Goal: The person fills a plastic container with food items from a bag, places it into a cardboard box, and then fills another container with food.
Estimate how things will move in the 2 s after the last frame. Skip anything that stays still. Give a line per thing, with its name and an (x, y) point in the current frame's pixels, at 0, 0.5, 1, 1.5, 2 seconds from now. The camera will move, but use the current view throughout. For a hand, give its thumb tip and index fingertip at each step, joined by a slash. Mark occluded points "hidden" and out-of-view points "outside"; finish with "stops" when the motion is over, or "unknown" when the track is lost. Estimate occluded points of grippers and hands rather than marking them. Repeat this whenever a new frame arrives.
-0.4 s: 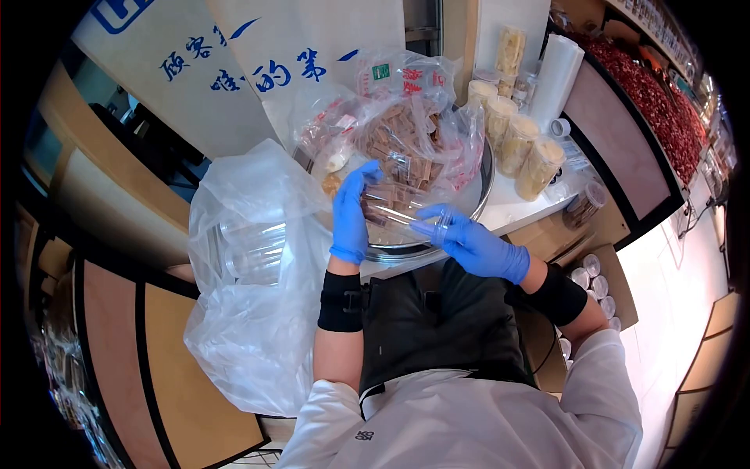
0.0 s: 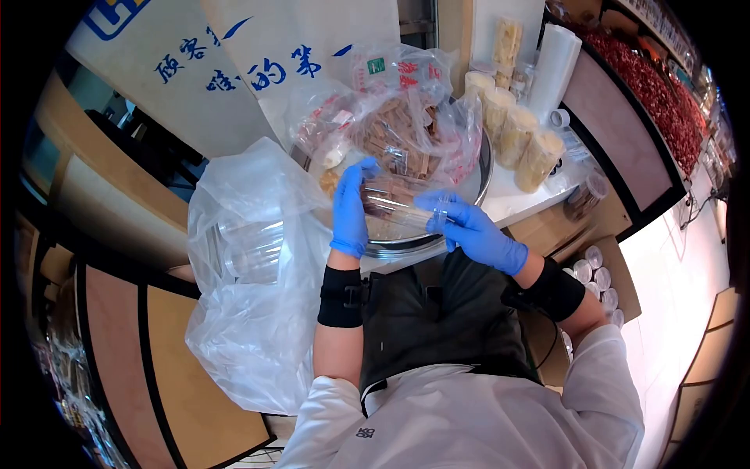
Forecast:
clear plastic jar with brown sticks: (402, 205) (398, 200) (411, 189) (420, 199) (400, 181)
left hand: (359, 166)/(375, 160) (350, 169)/(366, 159) (360, 162)/(374, 152) (370, 165)/(391, 161) (350, 163)/(371, 157)
right hand: (434, 226)/(418, 199) (447, 247)/(415, 209) (458, 224)/(425, 178) (474, 225)/(422, 184) (449, 217)/(434, 180)

